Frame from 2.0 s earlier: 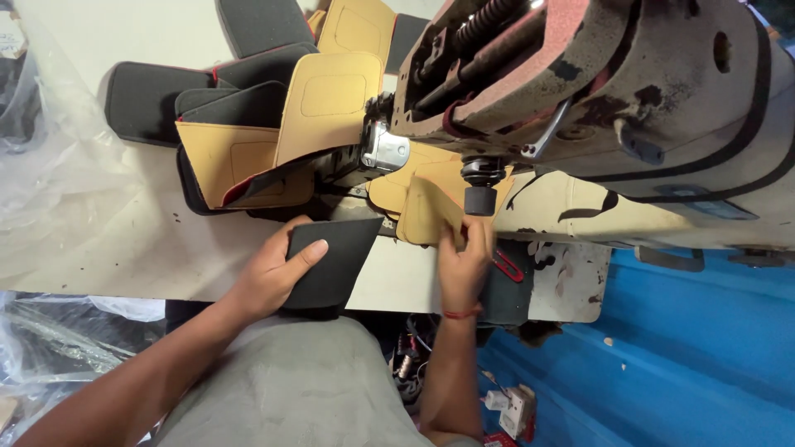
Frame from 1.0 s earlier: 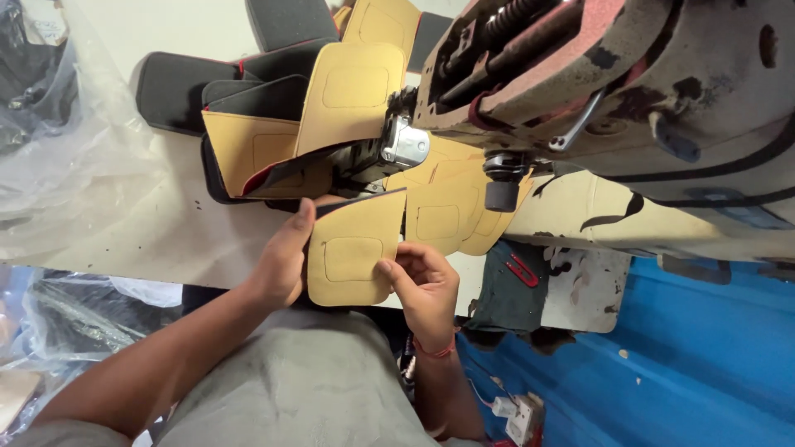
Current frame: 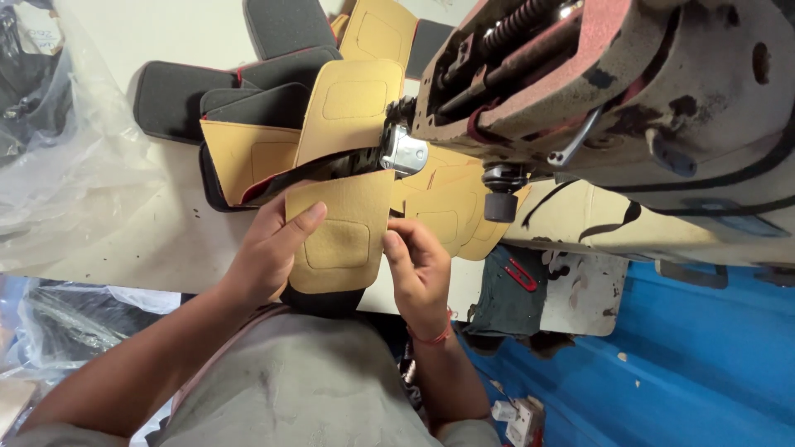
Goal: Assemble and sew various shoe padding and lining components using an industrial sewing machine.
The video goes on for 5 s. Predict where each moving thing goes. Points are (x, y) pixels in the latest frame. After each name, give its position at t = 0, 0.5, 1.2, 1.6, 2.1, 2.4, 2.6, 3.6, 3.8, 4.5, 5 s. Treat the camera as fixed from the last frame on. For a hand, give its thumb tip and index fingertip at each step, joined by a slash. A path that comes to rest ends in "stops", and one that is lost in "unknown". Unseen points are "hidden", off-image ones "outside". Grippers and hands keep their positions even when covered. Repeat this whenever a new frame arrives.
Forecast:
yellow lining piece: (338, 235) (329, 210) (330, 205) (331, 194) (332, 192) (331, 196) (330, 192) (341, 122) (340, 111) (324, 100) (319, 138)
sewn yellow and black pad: (350, 107) (350, 107) (350, 107) (350, 107) (350, 107) hidden hidden hidden hidden hidden (326, 77)
left hand: (317, 208)/(335, 190) (320, 181)/(336, 165) (318, 174)/(331, 150) (313, 178)/(329, 153) (310, 198)/(333, 178) (310, 205)/(330, 185) (314, 207)/(331, 178) (336, 148)/(346, 114) (337, 134)/(342, 97) (329, 126)/(337, 91) (341, 185)/(338, 155)
right hand: (390, 237)/(382, 226) (383, 213)/(375, 212) (619, 252)/(658, 255) (369, 253)/(371, 241) (376, 243)/(354, 244) (369, 251)/(351, 254) (368, 251)/(353, 252) (382, 190)/(364, 196) (378, 208)/(363, 211) (347, 259)/(338, 253) (344, 257)/(337, 252)

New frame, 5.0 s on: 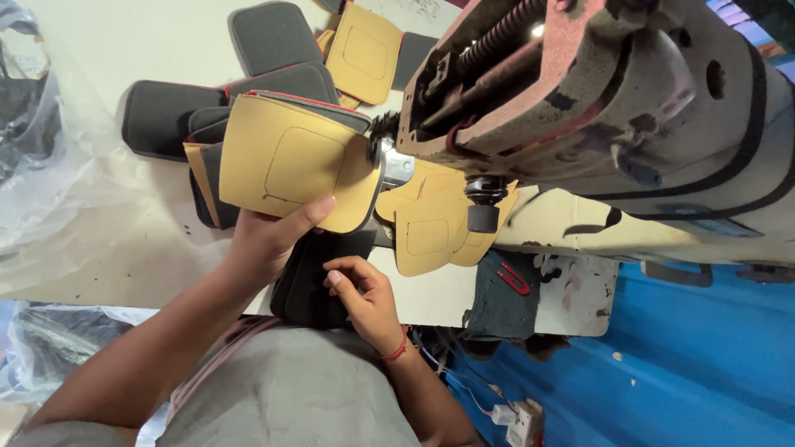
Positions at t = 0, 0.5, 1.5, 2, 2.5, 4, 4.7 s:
yellow lining piece: (298, 164) (302, 149) (299, 165) (308, 177) (318, 198) (328, 102) hidden
sewn yellow and black pad: (304, 103) (285, 104) (250, 105) (209, 235) (209, 235) (209, 235) hidden
left hand: (325, 206)/(321, 176) (336, 186)/(327, 153) (300, 204)/(339, 210) (322, 292)/(323, 285) (292, 224)/(282, 195) (321, 140)/(299, 107) (246, 141)/(240, 144)
right hand: (332, 275)/(326, 269) (329, 280)/(323, 273) (331, 279)/(325, 271) (364, 262)/(352, 255) (356, 259)/(337, 261) (627, 260)/(655, 256) (616, 263)/(652, 258)

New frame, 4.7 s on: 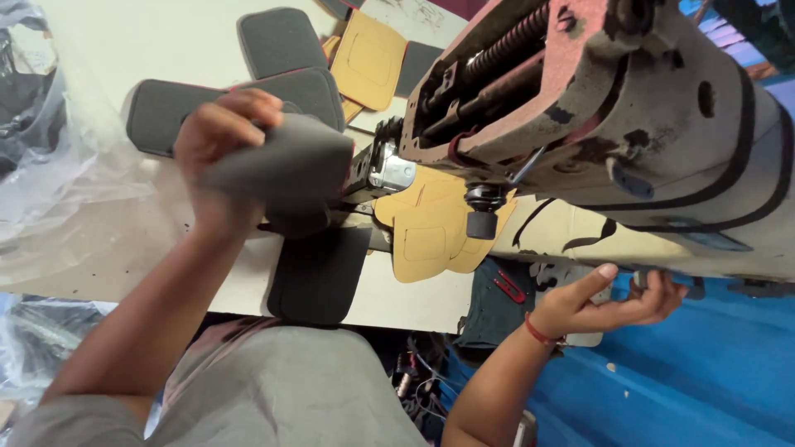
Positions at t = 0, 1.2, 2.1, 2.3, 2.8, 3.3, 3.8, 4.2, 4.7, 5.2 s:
black foam pad with red edge: (283, 168) (317, 221) (323, 202) (328, 195) (330, 178) (336, 151) (337, 128) (329, 119) (322, 119) (332, 130)
sewn yellow and black pad: hidden (237, 143) (235, 137) (249, 146) (253, 138) (260, 115) (248, 101) (245, 104) (241, 107) (237, 111)
left hand: (261, 137)/(254, 139) (305, 202)/(292, 212) (296, 175)/(295, 179) (247, 211)/(258, 191) (321, 213)/(314, 173) (331, 187)/(320, 147) (330, 163)/(306, 100) (341, 162)/(240, 58) (342, 163)/(203, 58) (293, 179)/(316, 128)
right hand: (616, 271)/(650, 267) (401, 280)/(383, 260) (361, 259)/(342, 251) (362, 260)/(344, 256) (366, 242)/(344, 241) (373, 220)/(355, 225) (413, 266)/(408, 259) (423, 275)/(421, 269) unknown

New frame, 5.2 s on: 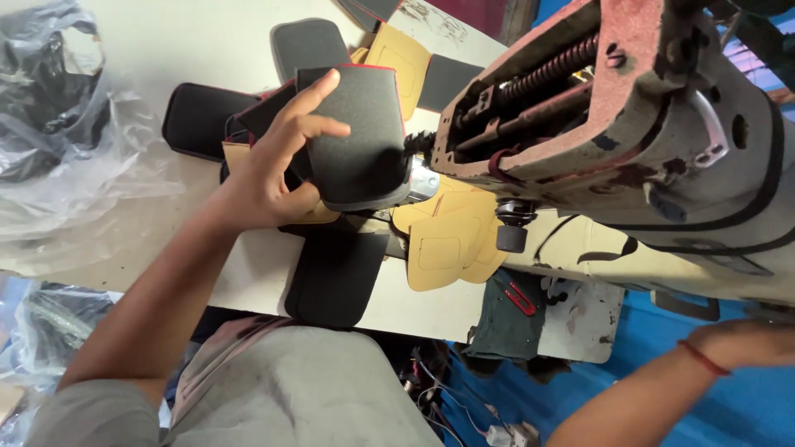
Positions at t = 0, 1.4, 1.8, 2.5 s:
black foam pad with red edge: (354, 137) (360, 250) (354, 260) (329, 249)
sewn yellow and black pad: (267, 114) hidden (349, 315) (324, 327)
left hand: (313, 181)/(340, 134) (358, 277)/(345, 219) (352, 246)/(361, 214) (340, 232)/(349, 207)
right hand: outside (375, 270)/(372, 252) (376, 260)/(370, 232) (353, 260)/(342, 252)

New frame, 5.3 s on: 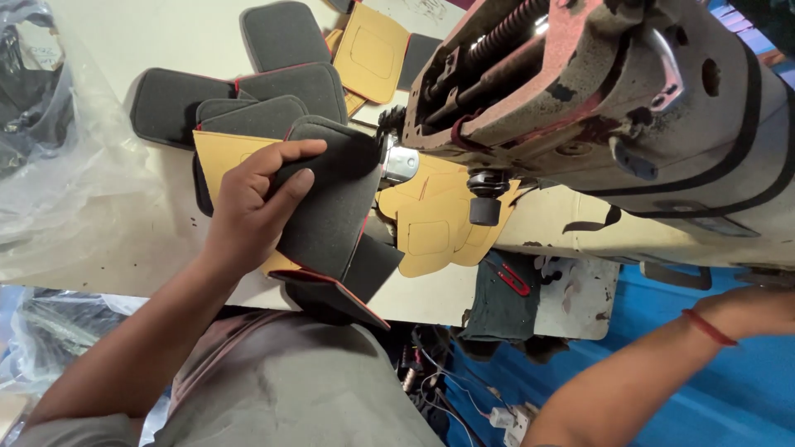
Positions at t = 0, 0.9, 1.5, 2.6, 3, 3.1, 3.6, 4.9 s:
black foam pad with red edge: (329, 199) (332, 198) (329, 192) (334, 147) (334, 146) (335, 148) (326, 173) (326, 200)
sewn yellow and black pad: (333, 298) (330, 297) (334, 290) (351, 269) (351, 271) (350, 274) (338, 283) (331, 294)
left hand: (309, 176)/(319, 152) (312, 174)/(323, 152) (311, 165)/(322, 142) (332, 144)/(329, 106) (341, 156)/(327, 106) (340, 158)/(328, 109) (330, 185)/(330, 134) (318, 200)/(329, 158)
right hand: outside/(783, 279) (632, 274)/(663, 266) (638, 279)/(654, 260) (618, 274)/(650, 263) (602, 270)/(640, 264) (599, 270)/(636, 263) (595, 269)/(634, 260) (644, 280)/(658, 263)

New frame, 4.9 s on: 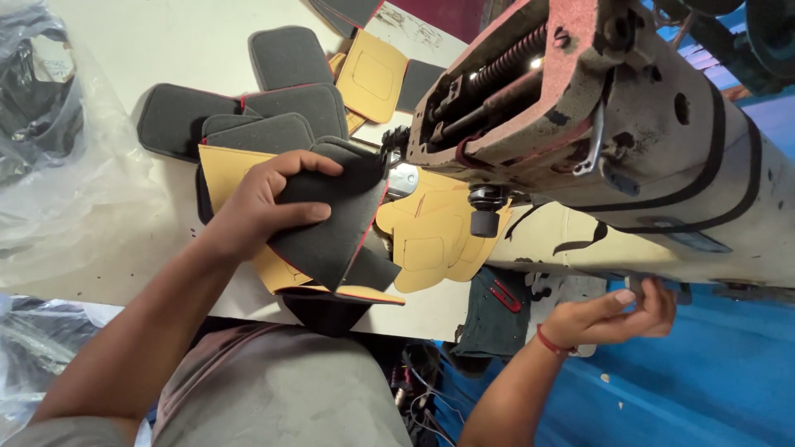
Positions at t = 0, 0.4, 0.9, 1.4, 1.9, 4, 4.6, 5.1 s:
black foam pad with red edge: (333, 214) (330, 207) (338, 202) (343, 191) (347, 165) (336, 95) (326, 109) (326, 109)
sewn yellow and black pad: (335, 304) (330, 300) (341, 299) (352, 290) (358, 279) (297, 128) (283, 129) (283, 129)
black foam pad: (375, 269) (375, 269) (375, 269) (375, 269) (375, 269) (375, 269) (364, 286) (341, 260)
yellow lining piece: (425, 252) (425, 252) (425, 252) (425, 252) (425, 252) (425, 252) (423, 251) (487, 282)
left hand: (325, 213)/(337, 174) (326, 206)/(338, 167) (339, 207)/(342, 168) (346, 194)/(346, 156) (349, 168)/(349, 134) (281, 97)/(308, 87) (345, 284)/(335, 244) (330, 261)/(321, 227)
right hand: (630, 296)/(643, 281) (622, 290)/(645, 279) (615, 279)/(646, 280) stops

